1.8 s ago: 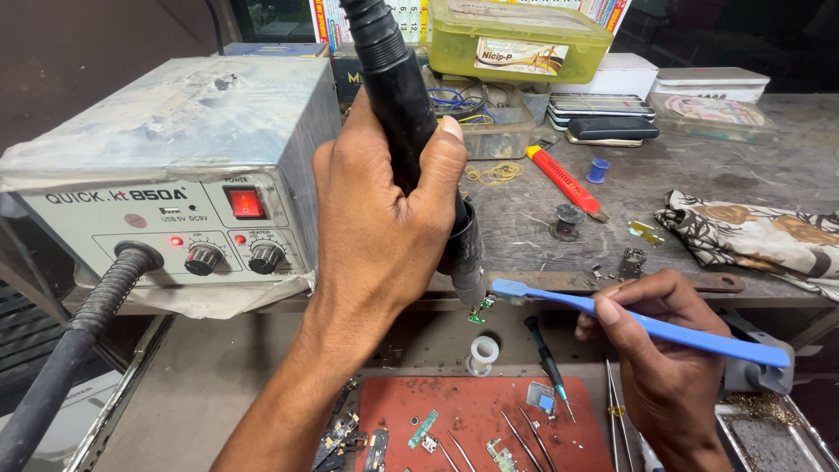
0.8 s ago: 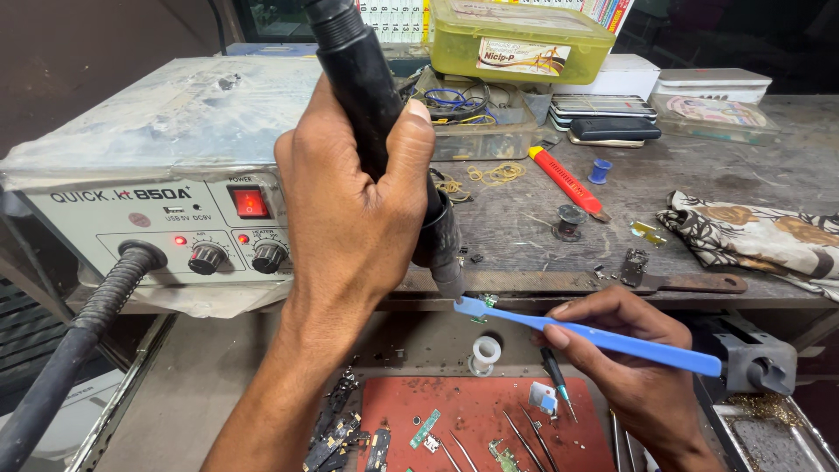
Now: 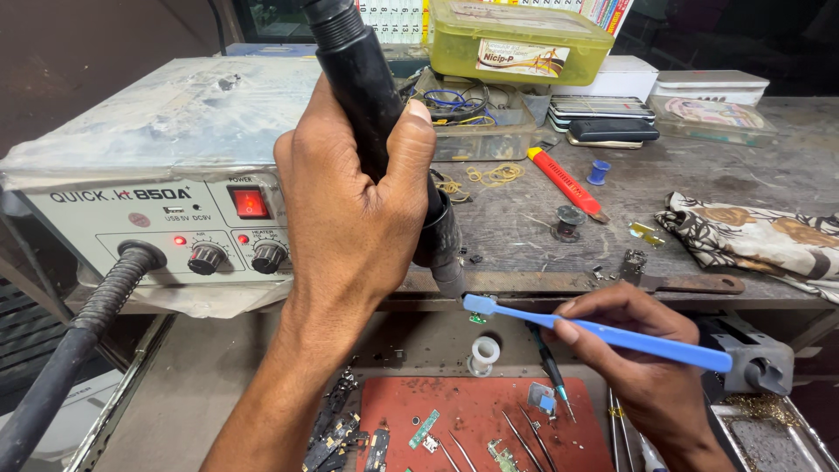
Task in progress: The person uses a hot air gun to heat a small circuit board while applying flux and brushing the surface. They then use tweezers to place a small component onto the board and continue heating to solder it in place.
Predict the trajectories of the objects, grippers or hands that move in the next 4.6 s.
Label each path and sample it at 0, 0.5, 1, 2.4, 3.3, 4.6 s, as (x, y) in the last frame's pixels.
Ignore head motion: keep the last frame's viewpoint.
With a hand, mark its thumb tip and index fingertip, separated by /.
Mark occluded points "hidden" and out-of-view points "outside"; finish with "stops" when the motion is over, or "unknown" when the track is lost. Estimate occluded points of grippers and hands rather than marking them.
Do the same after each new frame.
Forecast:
black hot air gun: (391, 147) (388, 147) (385, 146) (414, 153) (400, 153) (406, 153)
blue toothbrush: (599, 332) (601, 329) (598, 334) (645, 306) (639, 310) (640, 311)
left hand: (416, 104)/(400, 108) (412, 102)/(400, 103) (410, 102)/(396, 95) (444, 122)/(427, 126) (425, 113)/(413, 111) (433, 120)/(417, 122)
right hand: (564, 329)/(565, 313) (567, 328)/(569, 314) (570, 329)/(571, 320) (629, 283)/(630, 298) (611, 294)/(613, 298) (614, 298)/(613, 294)

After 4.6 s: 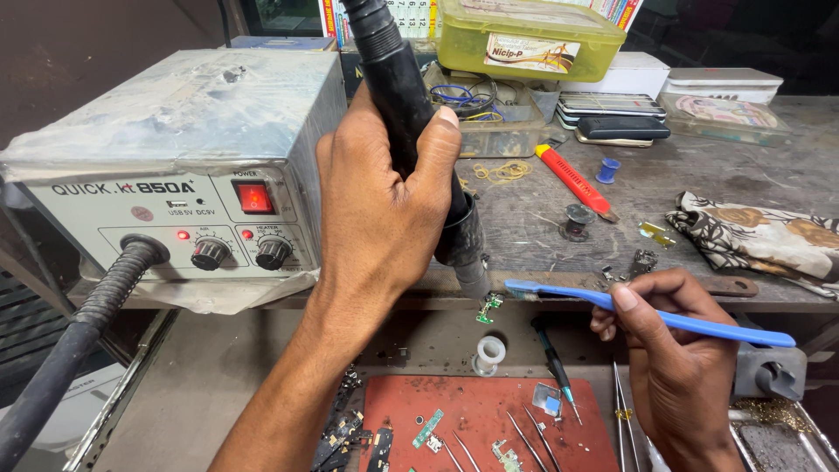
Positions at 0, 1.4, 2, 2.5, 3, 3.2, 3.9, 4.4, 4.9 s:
black hot air gun: (418, 147) (423, 149) (424, 149) (425, 149) (432, 153) stops
left hand: (447, 113)/(430, 116) (449, 113)/(432, 116) (453, 115)/(435, 113) (454, 116)/(436, 116) (462, 121)/(446, 123) (468, 123)/(454, 124) (460, 121)/(442, 124) (460, 119)/(442, 119) (463, 122)/(444, 128)

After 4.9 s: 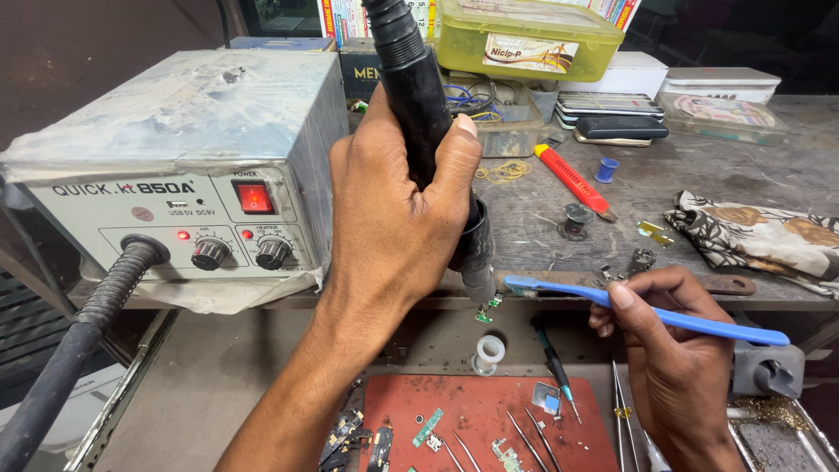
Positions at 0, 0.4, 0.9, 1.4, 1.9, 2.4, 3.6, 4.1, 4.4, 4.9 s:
black hot air gun: (431, 151) (432, 149) (395, 139) (354, 126) (358, 129) (353, 128) (353, 127) (342, 125) (347, 128) (354, 128)
blue toothbrush: (648, 309) (648, 308) (606, 325) (612, 328) (605, 327) (602, 327) (571, 326) (576, 320) (594, 316) (601, 315)
left hand: (463, 120)/(444, 126) (464, 118)/(444, 121) (421, 89)/(399, 98) (370, 70)/(357, 86) (375, 74)/(365, 81) (370, 71)/(358, 80) (372, 67)/(361, 69) (356, 69)/(347, 76) (358, 70)/(349, 77) (370, 68)/(361, 65)
right hand: (621, 294)/(623, 293) (621, 295)/(623, 291) (581, 322)/(583, 309) (585, 326)/(588, 312) (580, 329)/(581, 314) (576, 330)/(577, 313) (560, 331)/(554, 312) (568, 327)/(562, 308) (579, 319)/(575, 301) (585, 317)/(579, 299)

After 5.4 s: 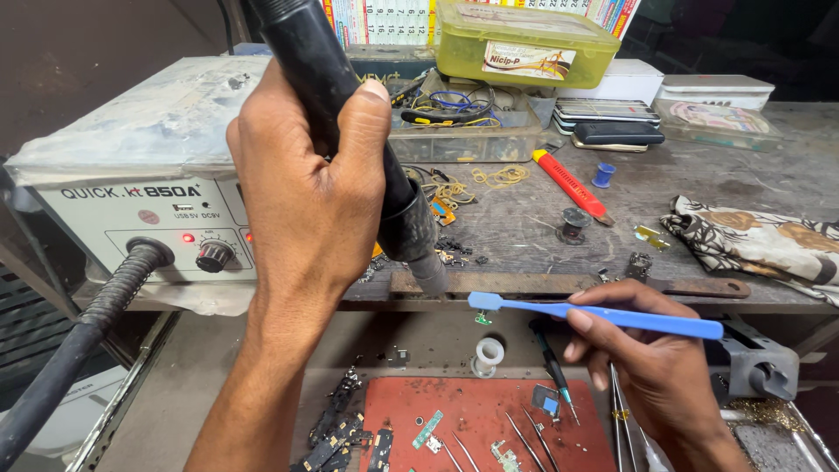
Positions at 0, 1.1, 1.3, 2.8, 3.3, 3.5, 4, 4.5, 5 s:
black hot air gun: (353, 138) (362, 142) (367, 143) (373, 145) (379, 148) (385, 148) (408, 150) (409, 149) (424, 155)
blue toothbrush: (596, 316) (610, 337) (607, 325) (604, 329) (640, 313) (643, 314) (643, 318) (638, 322) (647, 323)
left hand: (367, 81)/(358, 86) (376, 92)/(370, 89) (387, 90)/(378, 86) (390, 92)/(382, 99) (400, 99)/(385, 107) (407, 107)/(393, 118) (436, 117)/(419, 119) (434, 114)/(418, 120) (455, 129)/(436, 125)
right hand: (578, 319)/(572, 303) (592, 326)/(589, 321) (592, 320)/(589, 318) (588, 320)/(588, 319) (643, 288)/(604, 283) (632, 294)/(600, 285) (608, 311)/(597, 298) (595, 317)/(588, 303) (616, 306)/(610, 301)

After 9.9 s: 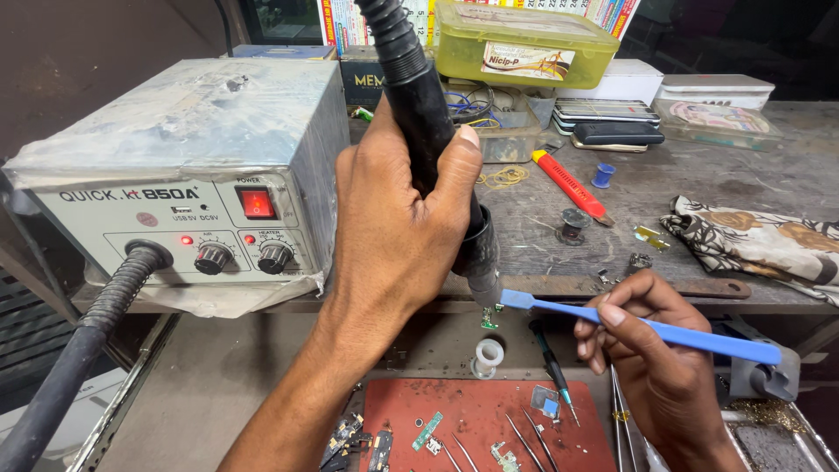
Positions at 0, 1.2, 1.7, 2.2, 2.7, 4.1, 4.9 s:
black hot air gun: (435, 155) (368, 155) (356, 159) (353, 155) (354, 155) (352, 163) (352, 166)
blue toothbrush: (642, 326) (665, 357) (683, 420) outside outside stops
silver tweezers: (461, 456) (461, 456) (461, 456) (461, 456) (461, 456) outside outside
left hand: (466, 130)/(446, 123) (384, 98)/(366, 123) (353, 92)/(342, 136) (355, 89)/(350, 124) (363, 102)/(361, 133) (352, 92)/(345, 132) (351, 95)/(339, 146)
right hand: (611, 311)/(608, 310) (637, 325)/(640, 323) (633, 358)/(649, 345) outside/(616, 450) outside/(615, 445) outside/(520, 470) outside/(503, 461)

